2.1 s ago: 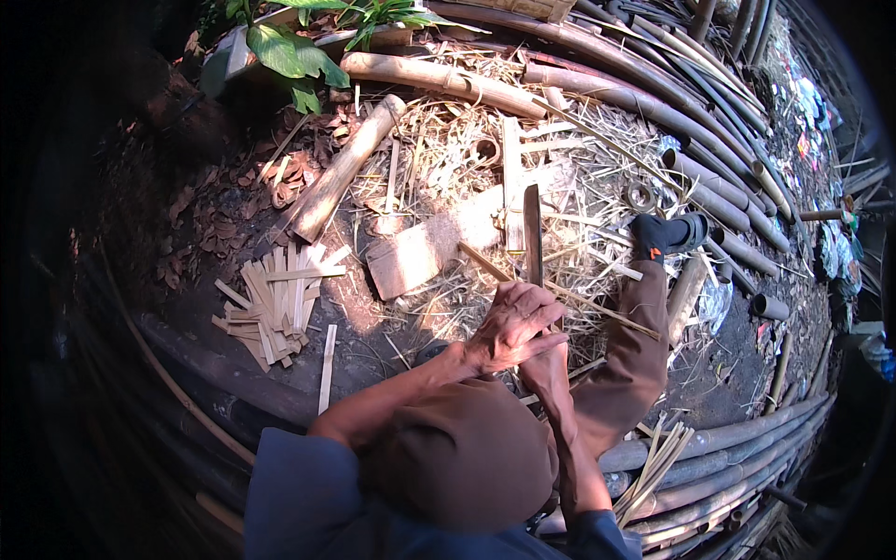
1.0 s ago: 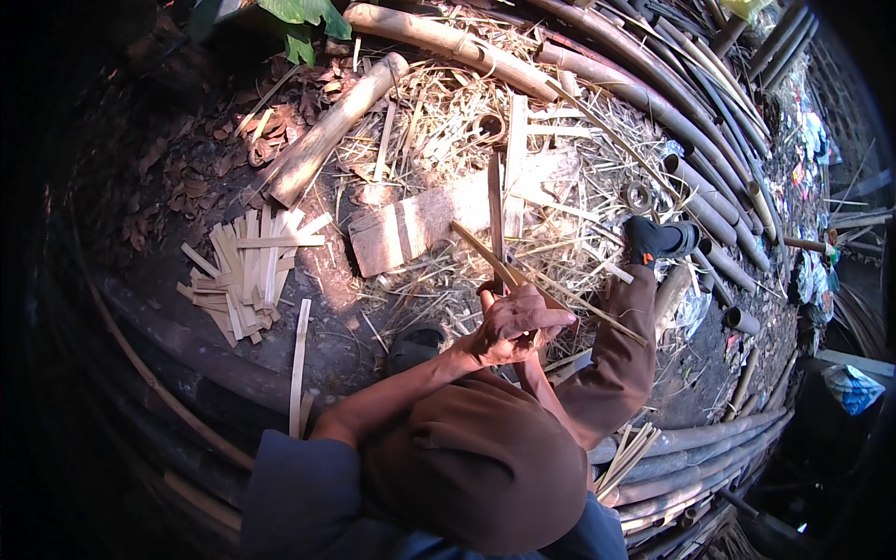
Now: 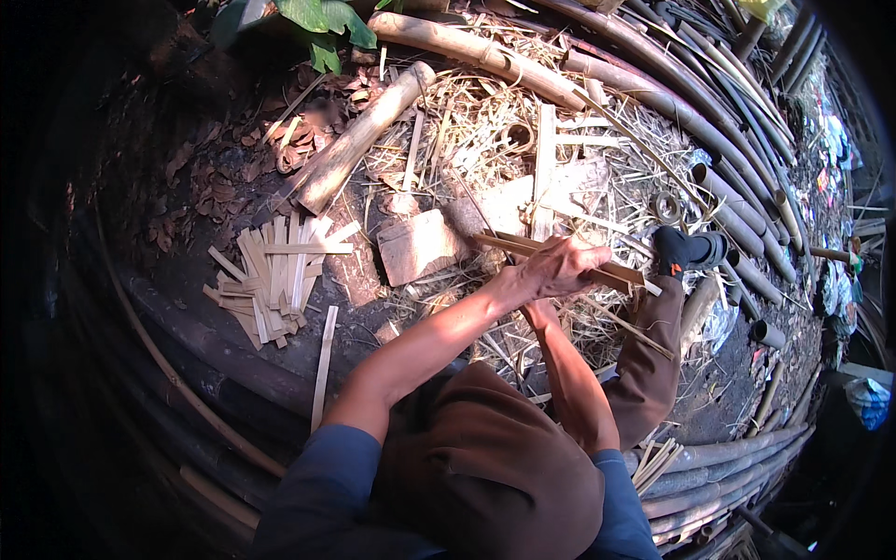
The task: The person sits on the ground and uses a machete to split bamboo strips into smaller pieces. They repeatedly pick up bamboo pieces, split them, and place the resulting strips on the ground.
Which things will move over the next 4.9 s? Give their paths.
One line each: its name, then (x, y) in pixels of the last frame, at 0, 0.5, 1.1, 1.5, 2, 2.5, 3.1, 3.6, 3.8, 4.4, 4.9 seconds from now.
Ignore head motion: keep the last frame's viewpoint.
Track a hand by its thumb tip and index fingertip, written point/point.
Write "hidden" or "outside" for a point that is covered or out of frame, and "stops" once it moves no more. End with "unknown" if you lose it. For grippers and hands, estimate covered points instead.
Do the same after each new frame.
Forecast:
machete: (483, 224) (504, 274) (437, 259) (438, 260) (483, 277) (486, 290) (486, 290) (491, 288) (486, 286) (488, 298) (483, 289)
thin bamboo strip: (563, 260) (386, 152) (415, 231) (412, 227) (501, 263) (635, 491) hidden hidden hidden hidden hidden
pale bamboo strip: (557, 263) (451, 161) (451, 161) (451, 161) (451, 161) (451, 161) (451, 161) (329, 135) (315, 134) (312, 134) (390, 158)
left hand: (598, 285)/(602, 260) (338, 110)/(361, 101) (409, 220)/(416, 219) (398, 215)/(408, 211) (471, 219)/(485, 236) (455, 295)/(455, 290) (351, 205)/(348, 200) (308, 195)/(301, 184) (301, 188)/(301, 183) (286, 185)/(284, 192) (291, 155)/(302, 149)
right hand: (501, 280)/(502, 275) (507, 342)/(521, 319) (468, 316)/(467, 314) (472, 311)/(468, 325) (560, 339)/(562, 333) (612, 528)/(611, 528) (518, 338)/(528, 323) (501, 341)/(517, 312) (492, 344)/(505, 316) (489, 352)/(505, 329) (494, 355)/(519, 324)

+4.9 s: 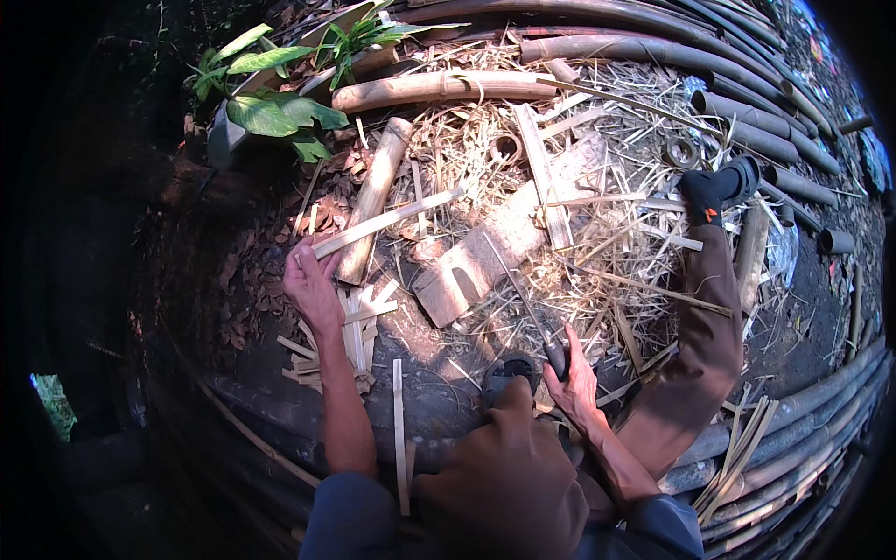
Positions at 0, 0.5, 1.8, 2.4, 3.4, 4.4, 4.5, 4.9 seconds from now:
machete: (526, 305) (489, 296) (568, 242) (560, 242) (529, 227) (486, 265) stops
pale bamboo strip: (388, 220) (472, 268) (541, 266) (539, 265) (531, 262) (482, 272) (477, 265) (460, 274)
left hand: (305, 247)/(314, 238) (382, 281)/(386, 273) (538, 261)/(548, 274) (538, 260)/(550, 273) (526, 289)/(539, 261) (420, 264)/(449, 274) (415, 260)/(438, 271) (419, 263)/(439, 262)
right hand: (552, 366)/(569, 329) (518, 353)/(526, 342) (592, 308)/(565, 335) (588, 310)/(561, 336) (554, 325)/(558, 277) (515, 313)/(519, 321) (510, 320)/(513, 328) (510, 319)/(513, 325)

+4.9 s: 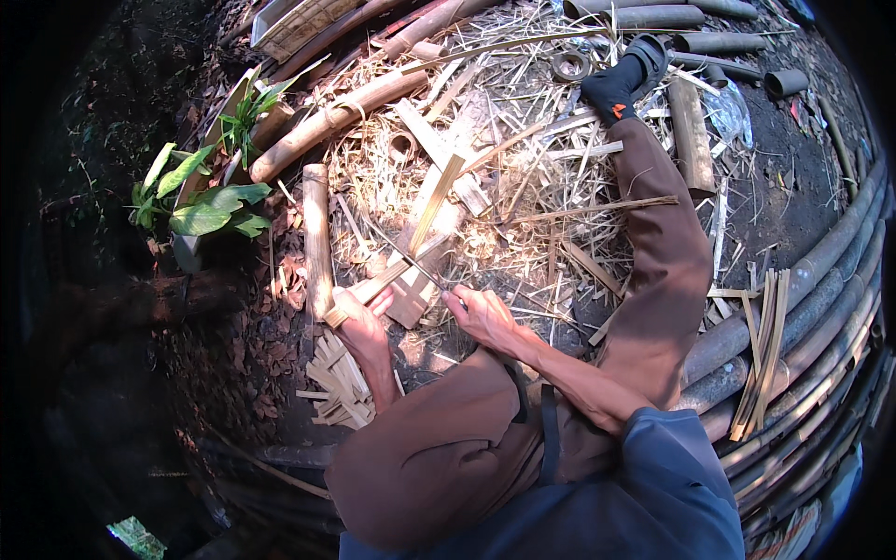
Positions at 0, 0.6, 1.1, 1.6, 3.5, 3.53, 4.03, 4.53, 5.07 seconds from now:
machete: (413, 262) (436, 261) (461, 250) (469, 256) (476, 287) (476, 287) (476, 287) (479, 274) (515, 201)
pale bamboo strip: (385, 279) (380, 283) (384, 274) (362, 297) (772, 253) (792, 270) (778, 344) hidden hidden
wide bamboo slat: (441, 157) (441, 157) (441, 157) (441, 157) (441, 157) (441, 157) (441, 157) (442, 158) (294, 189)
left hand: (335, 286)/(359, 277) (330, 298)/(357, 287) (329, 291)/(350, 281) (285, 346)/(317, 329) (461, 299)/(459, 282) (463, 299)/(462, 285) (435, 261)/(437, 254) (441, 151)/(421, 150) (288, 182)/(264, 180)
right hand: (447, 297)/(458, 301) (467, 295)/(481, 298) (483, 279)/(495, 287) (492, 272)/(506, 257) (765, 223)/(758, 198) (788, 243)/(784, 220) (757, 261)/(761, 248) (511, 321)/(522, 291) (543, 225)/(550, 229)

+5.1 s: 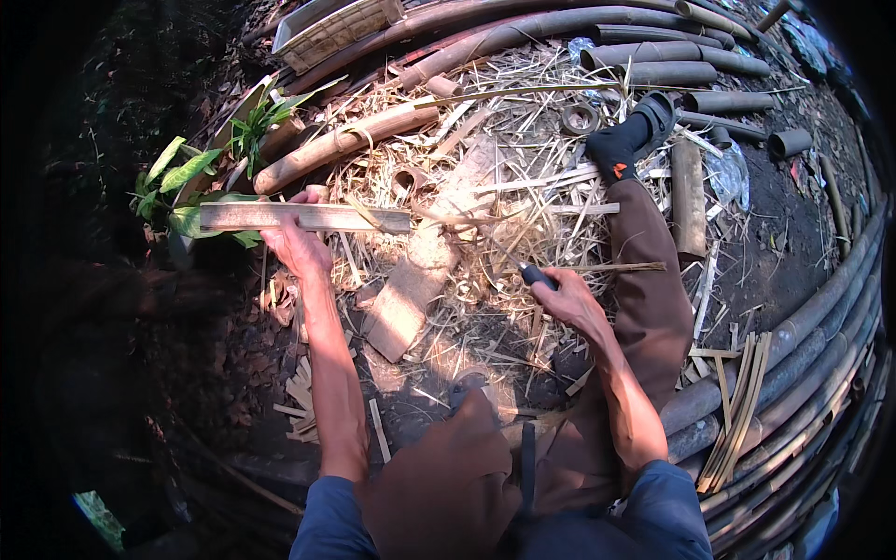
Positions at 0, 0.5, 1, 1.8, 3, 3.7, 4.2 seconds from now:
machete: (515, 259) (515, 255) (399, 255) (365, 273) (471, 245) (473, 280) (399, 353)
wide bamboo slat: (305, 217) (334, 294) (352, 293) (338, 345) (364, 278) (358, 274) (391, 318)
left hand: (299, 205)/(275, 196) (349, 252)/(356, 242) (397, 254)/(392, 253) (368, 294)/(397, 270) (357, 220)/(354, 214) (390, 278)/(396, 265) (429, 350)/(434, 355)
right hand: (538, 284)/(544, 287) (539, 332)/(540, 322) (466, 333)/(461, 299) (427, 343)/(428, 309) (501, 287)/(504, 277) (493, 326)/(502, 316) (474, 344)/(480, 329)

